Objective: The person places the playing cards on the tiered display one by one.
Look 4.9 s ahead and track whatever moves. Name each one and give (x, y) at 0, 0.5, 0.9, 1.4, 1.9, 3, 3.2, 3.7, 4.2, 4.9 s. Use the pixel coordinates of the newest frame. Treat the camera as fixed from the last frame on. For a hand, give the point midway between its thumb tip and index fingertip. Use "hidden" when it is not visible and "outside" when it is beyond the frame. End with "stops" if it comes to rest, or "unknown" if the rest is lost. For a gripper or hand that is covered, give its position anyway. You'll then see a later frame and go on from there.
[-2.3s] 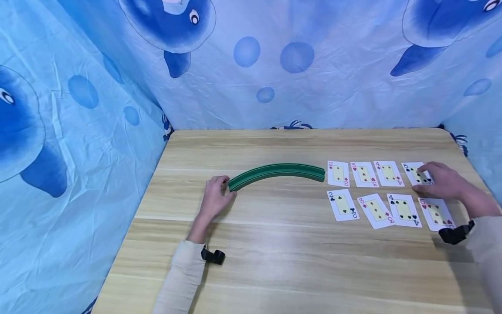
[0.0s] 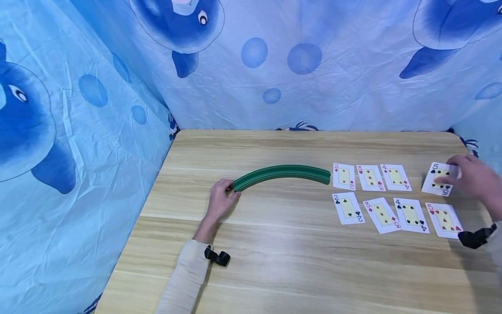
five of spades playing card: (440, 180) (437, 173) (434, 168) (389, 155) (337, 149) (263, 162) (256, 163) (245, 167) stops

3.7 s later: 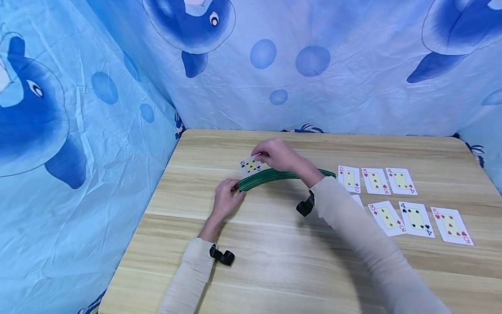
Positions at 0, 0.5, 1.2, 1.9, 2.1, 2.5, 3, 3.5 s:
right hand: (249, 158) (247, 159) (246, 159) (248, 163) (252, 163) (275, 158) (314, 163) (361, 176)

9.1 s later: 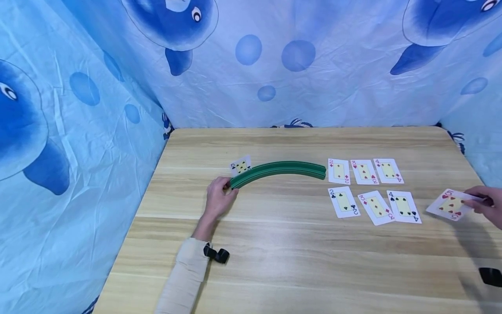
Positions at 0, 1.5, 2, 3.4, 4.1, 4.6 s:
five of hearts playing card: (452, 205) (296, 162) (268, 163) (242, 176) stops
right hand: (463, 195) (300, 154) (269, 156) (240, 170) (259, 152) (314, 136)

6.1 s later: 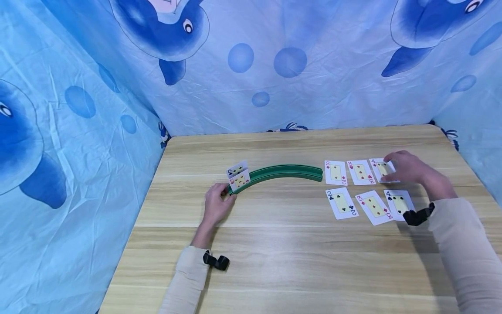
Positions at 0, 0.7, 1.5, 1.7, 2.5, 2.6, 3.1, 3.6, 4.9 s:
four of diamonds playing card: (384, 170) (383, 170) (383, 170) (383, 170) (386, 168) (386, 168) (390, 167) (394, 171) (337, 147)
right hand: (383, 171) (380, 175) (380, 174) (381, 171) (384, 168) (385, 167) (394, 165) (403, 167) (342, 138)

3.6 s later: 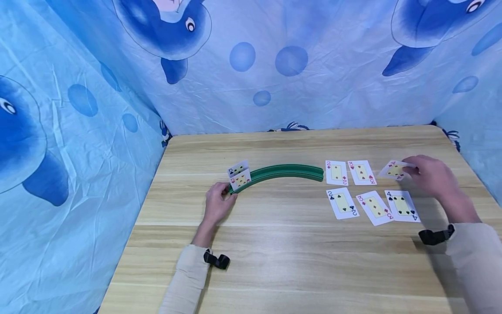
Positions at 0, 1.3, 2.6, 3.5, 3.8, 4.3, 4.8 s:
four of diamonds playing card: (395, 171) (339, 146) (278, 152) (261, 159) stops
right hand: (404, 168) (343, 138) (278, 144) (260, 151) stops

